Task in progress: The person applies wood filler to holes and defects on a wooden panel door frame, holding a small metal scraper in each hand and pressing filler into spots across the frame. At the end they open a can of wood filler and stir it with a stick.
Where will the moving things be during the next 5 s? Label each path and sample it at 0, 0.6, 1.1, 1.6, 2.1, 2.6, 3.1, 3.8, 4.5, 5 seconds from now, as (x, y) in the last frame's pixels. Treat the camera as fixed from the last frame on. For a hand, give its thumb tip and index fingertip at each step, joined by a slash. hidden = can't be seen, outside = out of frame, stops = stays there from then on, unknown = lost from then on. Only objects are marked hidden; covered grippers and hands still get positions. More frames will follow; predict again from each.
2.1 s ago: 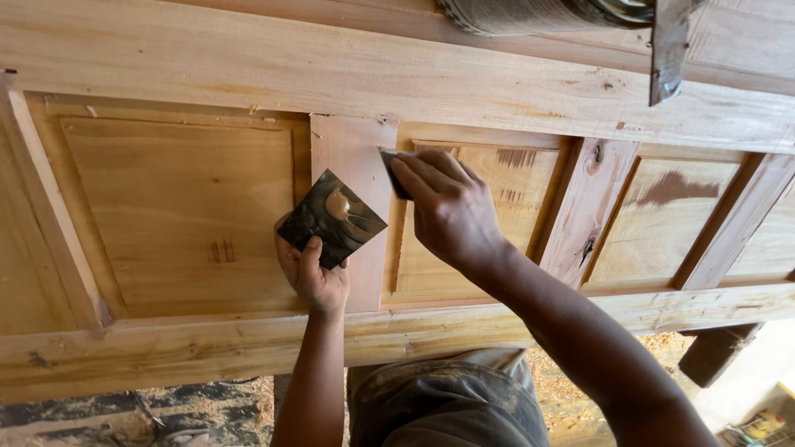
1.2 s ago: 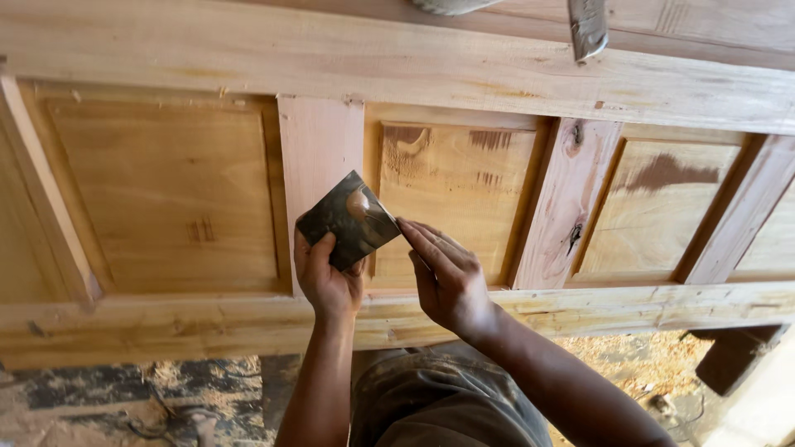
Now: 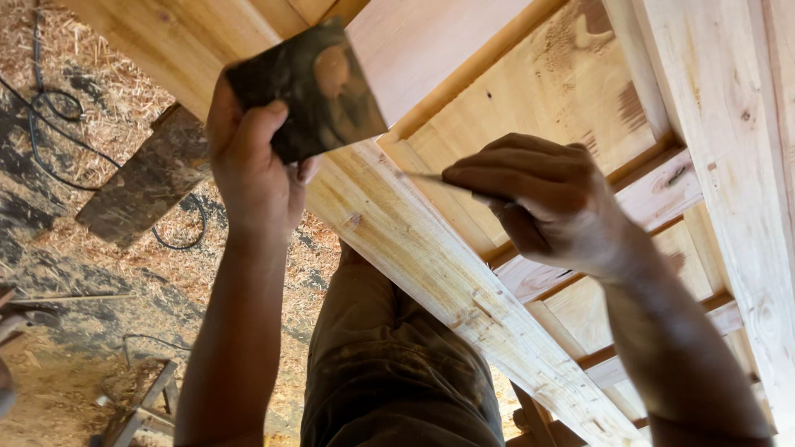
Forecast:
metal scraper with blob of filler: (307, 92) (373, 163) (396, 177) (382, 168) (323, 129) (358, 136) (357, 153) outside stops
plain dark metal scraper: (455, 187) (492, 197) (456, 209) (482, 224) (534, 230) (380, 290) (318, 267) (408, 176) (400, 171) (411, 167)
left hand: (286, 110)/(284, 75) (353, 161)/(359, 129) (376, 170)/(389, 154) (361, 178)/(359, 148) (295, 141)/(287, 103) (342, 120)/(368, 97) (341, 127)/(378, 122) outside outside outside
right hand: (472, 183)/(449, 187) (507, 209)/(496, 197) (457, 219)/(447, 212) (493, 236)/(493, 215) (543, 244)/(540, 234) (390, 347)/(375, 305) (312, 329)/(306, 281) (418, 192)/(410, 181) (391, 181)/(383, 183) (418, 180)/(415, 182)

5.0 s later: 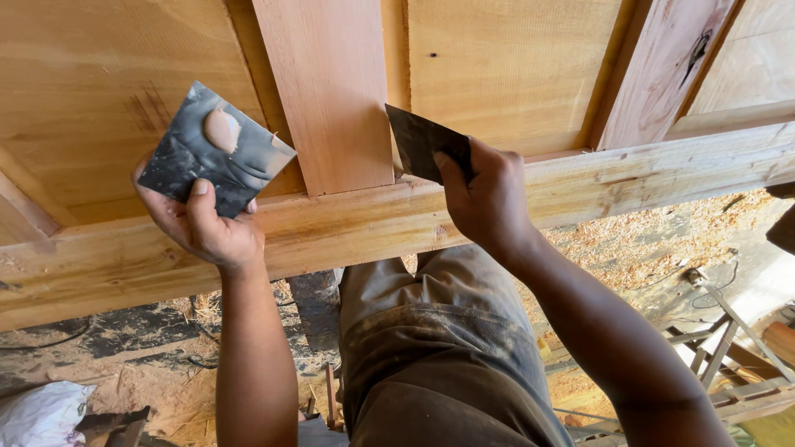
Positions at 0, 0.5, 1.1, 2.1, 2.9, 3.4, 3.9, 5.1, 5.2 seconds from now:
metal scraper with blob of filler: (216, 151) (219, 152) (259, 184) (332, 231) (313, 229) (316, 234) (326, 235) (486, 204) (497, 209)
plain dark metal scraper: (427, 147) (438, 147) (437, 156) (388, 279) (394, 198) (401, 205) (458, 199) (594, 135) (572, 162)
left hand: (198, 183)/(174, 156) (203, 185)/(173, 151) (244, 211)/(221, 179) (318, 239)/(312, 215) (298, 245)/(287, 229) (302, 248)/(291, 231) (315, 251)/(302, 230) (477, 227)/(455, 210) (489, 232)/(467, 216)
right hand: (442, 152)/(442, 153) (445, 155)/(442, 162) (444, 164)/(443, 155) (409, 298)/(397, 278) (402, 206)/(386, 192) (406, 202)/(387, 197) (473, 216)/(468, 202) (625, 143)/(596, 138) (599, 170)/(588, 165)

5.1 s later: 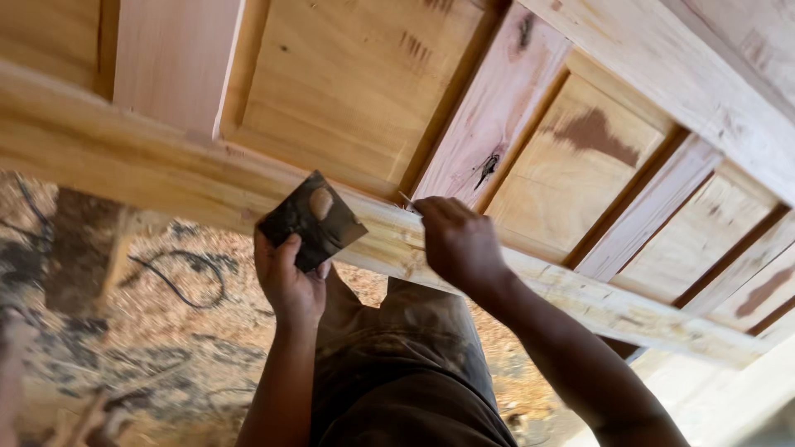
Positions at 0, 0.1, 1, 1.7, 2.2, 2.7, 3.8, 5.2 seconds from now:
metal scraper with blob of filler: (312, 222) (321, 233) (373, 206) (348, 222) (348, 221) (351, 222) (379, 214) (342, 222)
plain dark metal scraper: (415, 205) (396, 222) (430, 212) (428, 196) (437, 202) (428, 201) (436, 216) (432, 200)
left hand: (293, 238)/(281, 215) (304, 250)/(292, 227) (359, 209)/(358, 194) (336, 232)/(327, 210) (336, 230)/(329, 207) (339, 232)/(333, 212) (369, 222)/(364, 202) (333, 241)/(324, 221)
right hand: (434, 221)/(416, 208) (413, 237)/(408, 231) (449, 217)/(420, 215) (447, 188)/(421, 190) (458, 191)/(433, 196) (459, 188)/(424, 192) (450, 205)/(423, 213) (451, 184)/(425, 191)

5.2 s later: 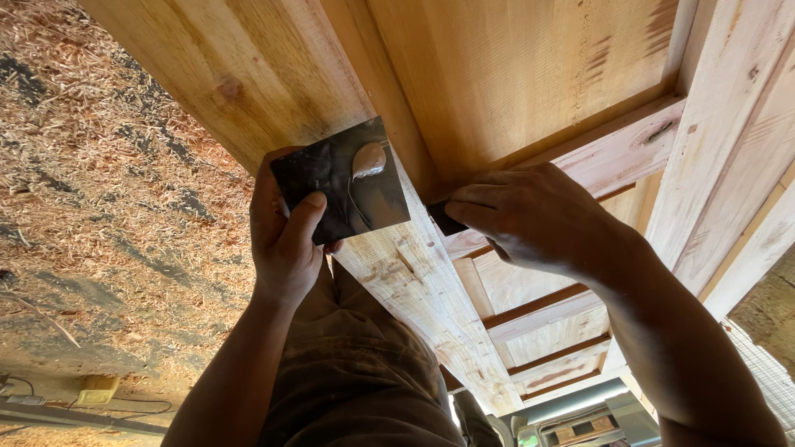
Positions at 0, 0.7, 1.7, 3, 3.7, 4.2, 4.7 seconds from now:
metal scraper with blob of filler: (342, 181) (334, 197) (309, 186) (501, 160) (560, 66) (506, 36) (479, 31)
plain dark metal scraper: (447, 217) (447, 242) (408, 258) (558, 296) (587, 160) (599, 146) (620, 148)
left hand: (316, 198)/(318, 164) (311, 213)/(309, 174) (283, 192)/(287, 154) (480, 168)/(498, 122) (534, 69)/(560, 23) (483, 30)/outside (459, 21)/outside
right hand: (477, 215)/(448, 205) (461, 255)/(453, 242) (412, 277)/(409, 251) (549, 306)/(578, 289) (565, 182)/(608, 157) (593, 154)/(604, 146) (612, 164)/(638, 154)

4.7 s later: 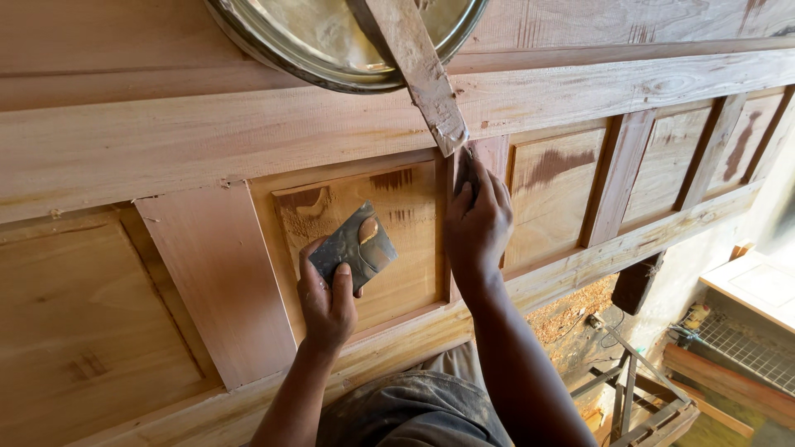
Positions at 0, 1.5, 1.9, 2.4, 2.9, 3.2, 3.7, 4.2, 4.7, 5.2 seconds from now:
metal scraper with blob of filler: (353, 248) (358, 238) (373, 218) (385, 229) (360, 234) (364, 236) (367, 240) (368, 240) (423, 243) (422, 244)
plain dark metal scraper: (463, 173) (462, 169) (451, 227) (441, 231) (460, 176) (461, 175) (455, 172) (476, 175) (485, 265) (478, 265)
left hand: (345, 266)/(333, 241) (348, 257)/(338, 229) (361, 229)/(355, 205) (375, 238)/(373, 215) (348, 245)/(344, 222) (352, 248)/(348, 224) (356, 252)/(352, 228) (356, 252)/(353, 228) (400, 235)/(411, 211) (408, 242)/(410, 219)
right hand: (470, 185)/(476, 157) (468, 177)/(474, 152) (461, 229)/(452, 214) (447, 235)/(437, 217) (465, 182)/(464, 162) (467, 181)/(471, 154) (455, 182)/(459, 157) (481, 183)/(488, 158) (503, 250)/(493, 237) (510, 258)/(481, 260)

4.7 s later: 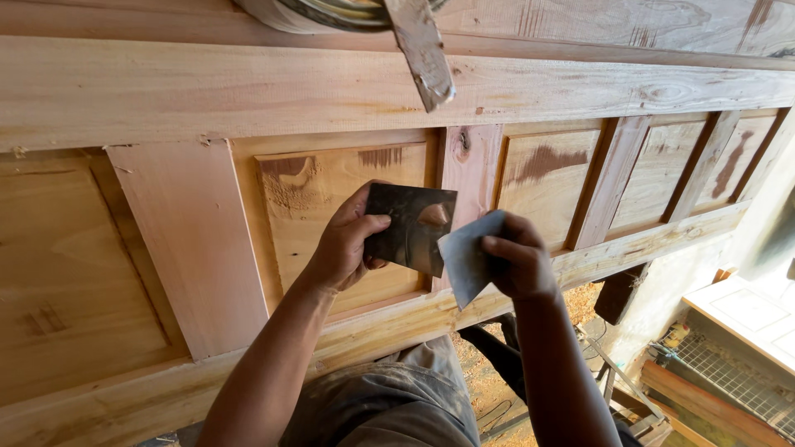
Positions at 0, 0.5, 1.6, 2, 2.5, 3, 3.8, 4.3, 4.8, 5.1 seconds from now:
metal scraper with blob of filler: (409, 227) (407, 228) (369, 243) (405, 216) (509, 201) (466, 193) (416, 210) (418, 209) (422, 207) (408, 221)
plain dark metal scraper: (471, 257) (462, 253) (456, 155) (490, 196) (588, 220) (571, 230) (477, 160) (481, 163) (501, 140) (497, 156)
left hand: (386, 217)/(399, 195) (393, 225)/(398, 202) (353, 251)/(348, 228) (391, 222)/(386, 202) (500, 203)/(499, 181) (460, 202)/(452, 182) (405, 221)/(398, 203) (406, 218)/(401, 201) (409, 217)/(401, 198) (395, 234)/(384, 217)
right hand: (489, 243)/(481, 229) (495, 249)/(465, 248) (471, 147)/(457, 143) (496, 211)/(495, 193) (598, 218)/(589, 211) (574, 217)/(562, 218) (483, 154)/(475, 157) (490, 156)/(485, 159) (514, 156)/(507, 136) (503, 153)/(484, 145)

